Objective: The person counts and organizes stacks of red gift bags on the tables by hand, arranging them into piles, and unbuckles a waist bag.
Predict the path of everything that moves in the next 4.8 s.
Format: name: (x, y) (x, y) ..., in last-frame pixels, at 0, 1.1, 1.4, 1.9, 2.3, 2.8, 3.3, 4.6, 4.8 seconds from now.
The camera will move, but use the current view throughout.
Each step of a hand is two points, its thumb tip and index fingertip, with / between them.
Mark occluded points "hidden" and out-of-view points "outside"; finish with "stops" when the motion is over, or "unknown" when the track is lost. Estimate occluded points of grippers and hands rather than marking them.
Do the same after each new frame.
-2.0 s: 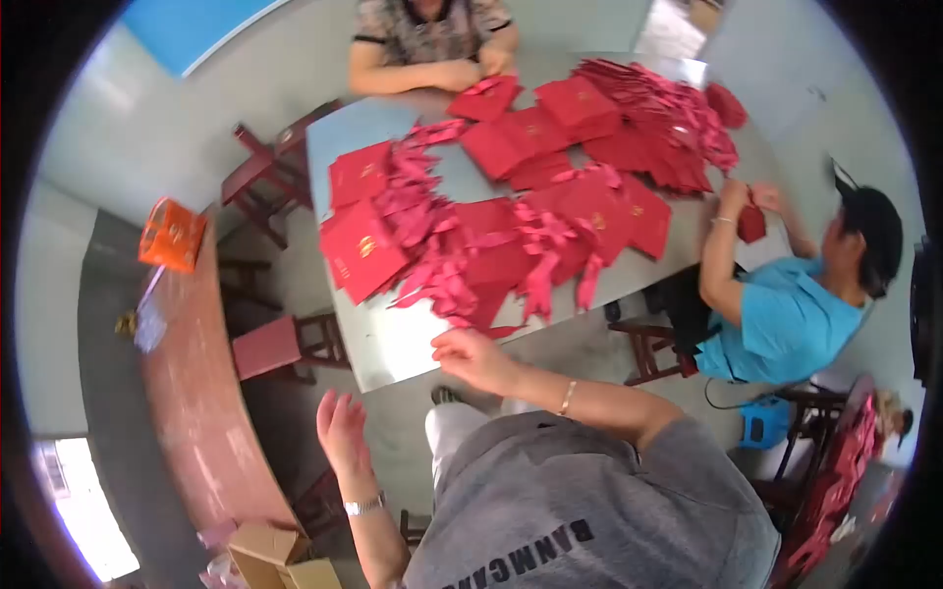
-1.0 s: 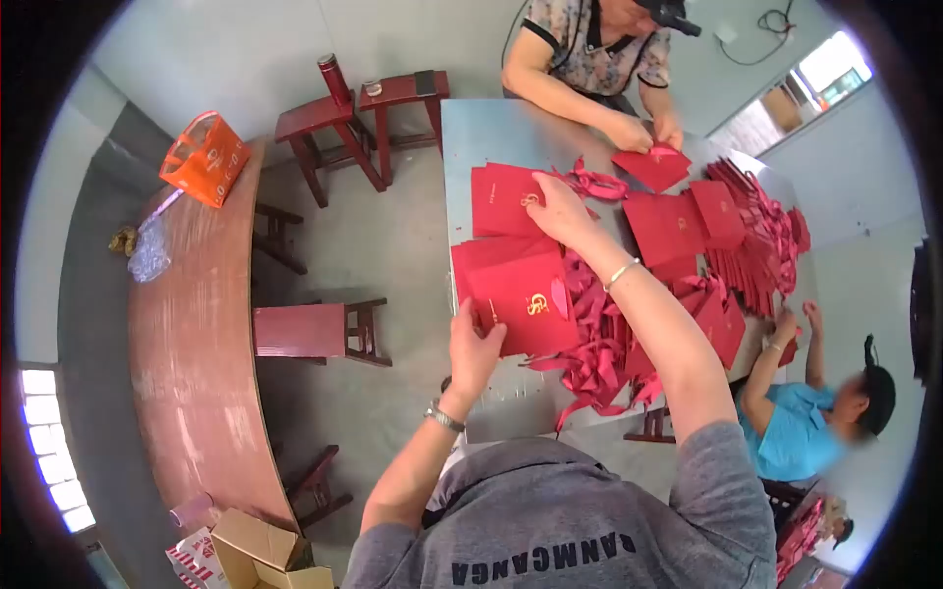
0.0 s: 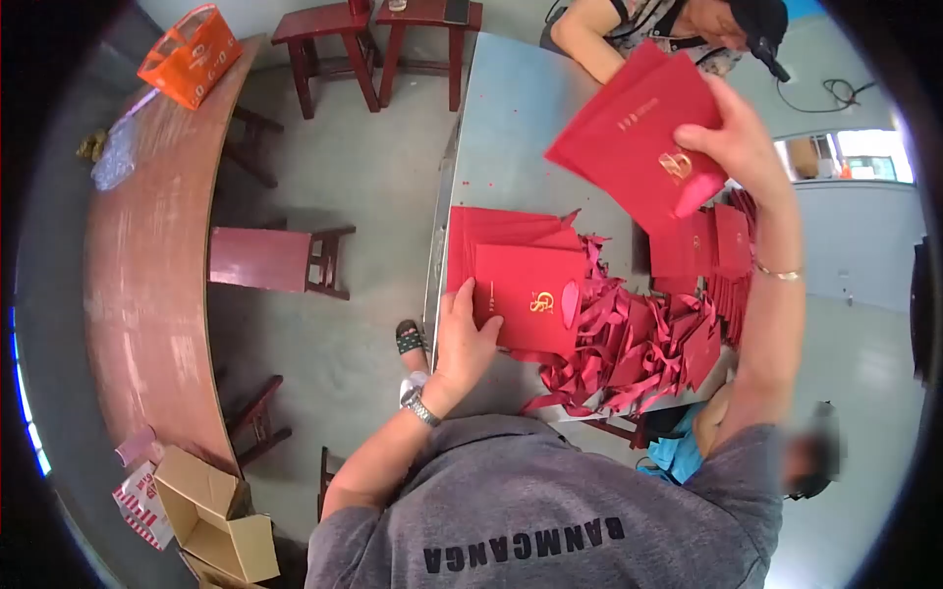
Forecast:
thick stack of red gift bags: (519, 287) (501, 337) (524, 350) (495, 404) (510, 390) (511, 401) (489, 409) (495, 406) (499, 405)
left hand: (495, 321)/(468, 281) (500, 360)/(438, 304) (519, 376)/(491, 313) (482, 416)/(413, 368) (482, 416)/(441, 370) (477, 407)/(460, 377) (469, 411)/(452, 377) (483, 403)/(447, 335) (485, 398)/(446, 337)
right hand: (676, 134)/(673, 84) (540, 377)/(498, 291) (550, 382)/(542, 316) (501, 436)/(479, 394) (612, 342)/(573, 283) (543, 316)/(486, 298) (515, 462)/(481, 404) (522, 407)/(500, 357) (522, 408)/(502, 360)

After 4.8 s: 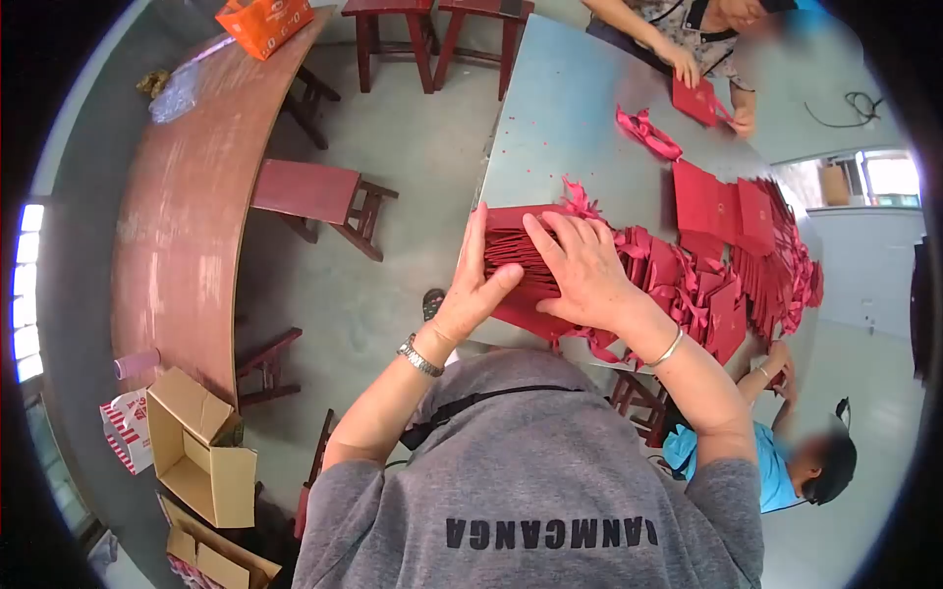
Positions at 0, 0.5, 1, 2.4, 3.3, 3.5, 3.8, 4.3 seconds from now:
thick stack of red gift bags: (528, 265) (511, 269) (500, 265) (495, 250) (507, 250) stops
left hand: (514, 268)/(482, 211) (478, 244)/(479, 212) (488, 225)/(477, 204) (479, 257)/(473, 241) (492, 253)/(475, 240) (490, 250)/(473, 237) (484, 261)/(473, 238) (484, 263)/(471, 244)
right hand: (549, 300)/(534, 217) (550, 301)/(533, 221) (549, 295)/(529, 216) (536, 288)/(526, 218) (544, 296)/(525, 259) (542, 295)/(536, 263) (541, 296)/(533, 267) (541, 284)/(518, 271)

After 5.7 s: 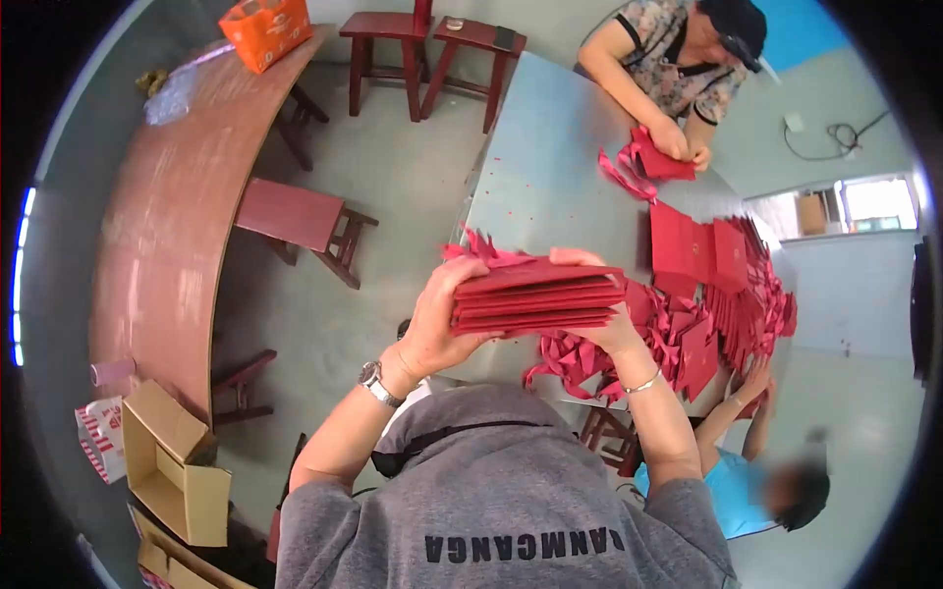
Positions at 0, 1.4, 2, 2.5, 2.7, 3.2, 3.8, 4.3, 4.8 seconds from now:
thick stack of red gift bags: (533, 297) (501, 354) (491, 296) (473, 302) (506, 299) (508, 293) (491, 298) (491, 268) (618, 537)
left hand: (496, 338)/(471, 254) (448, 333)/(494, 340) (469, 315)/(421, 268) (478, 343)/(449, 249) (481, 345)/(446, 250) (484, 347)/(443, 247) (473, 318)/(460, 273) (514, 220)/(516, 153) (628, 580)/(637, 503)
right hand: (544, 321)/(554, 255) (520, 313)/(515, 336) (526, 308)/(514, 248) (510, 328)/(475, 258) (602, 275)/(597, 232) (578, 234)/(536, 208) (519, 324)/(500, 246) (540, 298)/(542, 255) (614, 543)/(624, 508)

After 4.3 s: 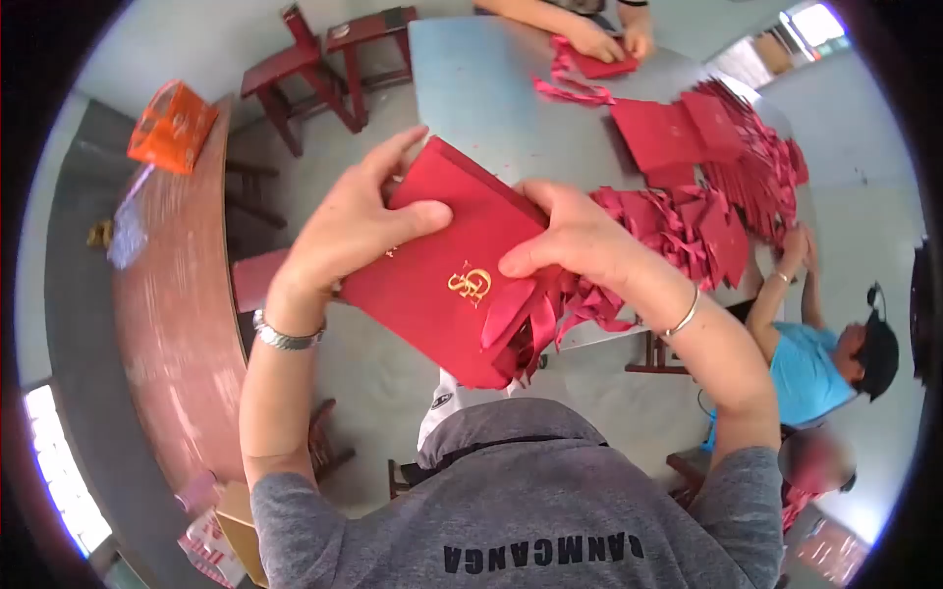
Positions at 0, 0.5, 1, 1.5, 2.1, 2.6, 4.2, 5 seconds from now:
thick stack of red gift bags: (449, 262) (693, 460) (712, 521) (751, 513) (749, 563) (733, 565) (747, 587) outside
left hand: (440, 208)/(418, 134) (718, 516)/(708, 429) (716, 531)/(739, 491) (755, 511)/(767, 489) (753, 561)/(765, 546) (748, 559)/(741, 557) (751, 577)/(743, 582) outside/(758, 586)
right hand: (515, 268)/(503, 219) (702, 471)/(702, 431) (701, 536)/(706, 518) (742, 526)/(741, 524) (743, 570)/(743, 567) outside/(755, 573) outside outside

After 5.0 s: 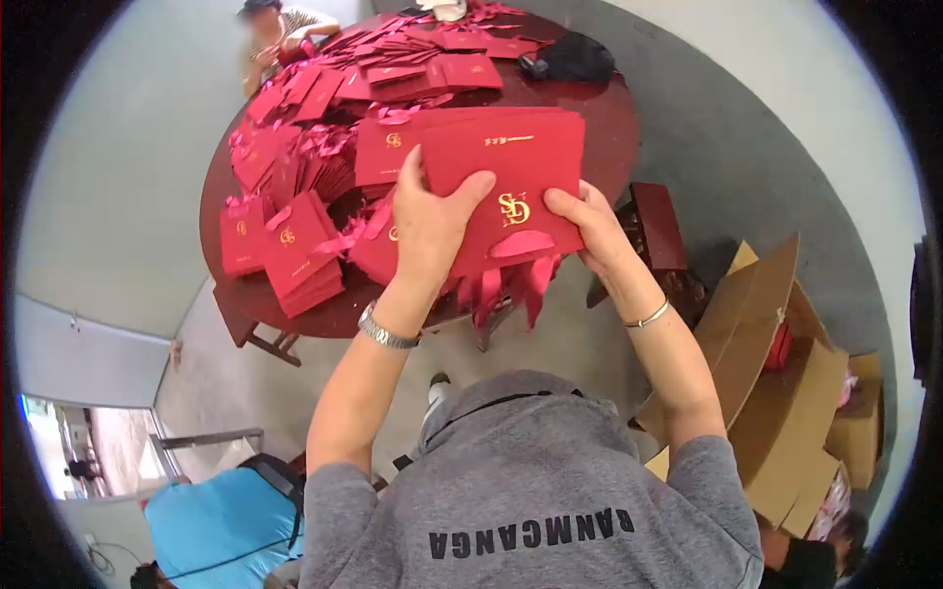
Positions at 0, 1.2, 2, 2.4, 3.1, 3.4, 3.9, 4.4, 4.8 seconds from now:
thick stack of red gift bags: (501, 188) (533, 165) (476, 158) stops
left hand: (488, 174)/(429, 144) (421, 384)/(419, 367) (424, 413)/(413, 394) (410, 430)/(396, 411) (297, 465)/(290, 445) (264, 435)/(256, 418) (74, 367)/(65, 351) (72, 261)/(63, 247) (83, 163)/(71, 156)
right hand: (546, 192)/(532, 176) (558, 164)/(547, 172) (504, 138)/(502, 160) (564, 155)/(566, 157) (430, 405)/(429, 395) (312, 389)/(312, 381) (244, 352)/(245, 346) (231, 324)/(233, 315) (205, 315)/(210, 309)

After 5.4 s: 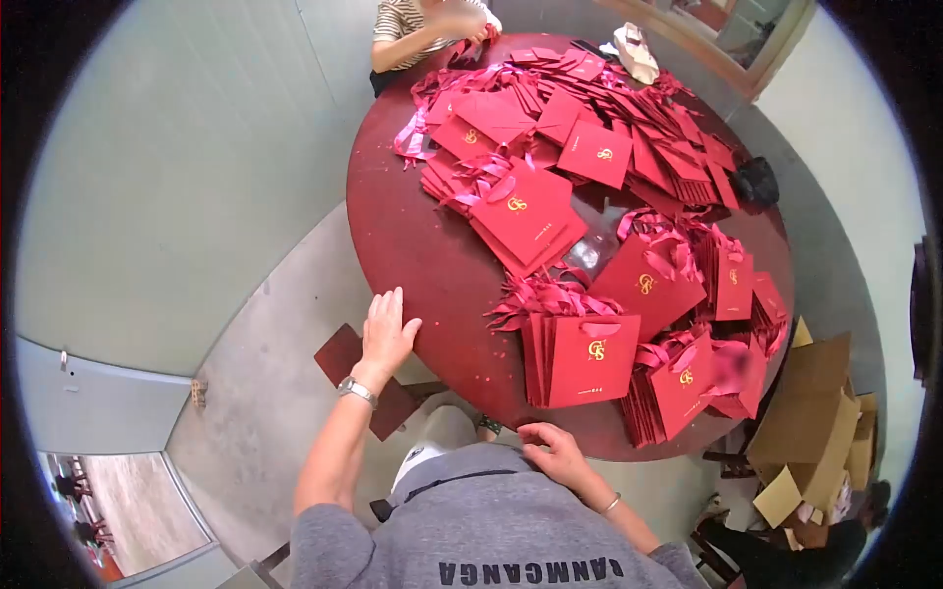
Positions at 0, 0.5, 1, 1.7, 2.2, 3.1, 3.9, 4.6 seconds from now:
left hand: (416, 322)/(398, 290) (413, 320)/(394, 291) (385, 238)/(372, 211) (391, 213)/(393, 186) (392, 214)/(393, 188) (390, 223)/(395, 205) (390, 224)/(395, 208) (445, 235)/(459, 247)
right hand: (524, 448)/(520, 431) (530, 439)/(527, 428) (536, 426)/(537, 420) (537, 418)/(542, 417) (539, 419)/(543, 416) (539, 423)/(539, 422) (542, 420)/(545, 420) (501, 224)/(514, 211)

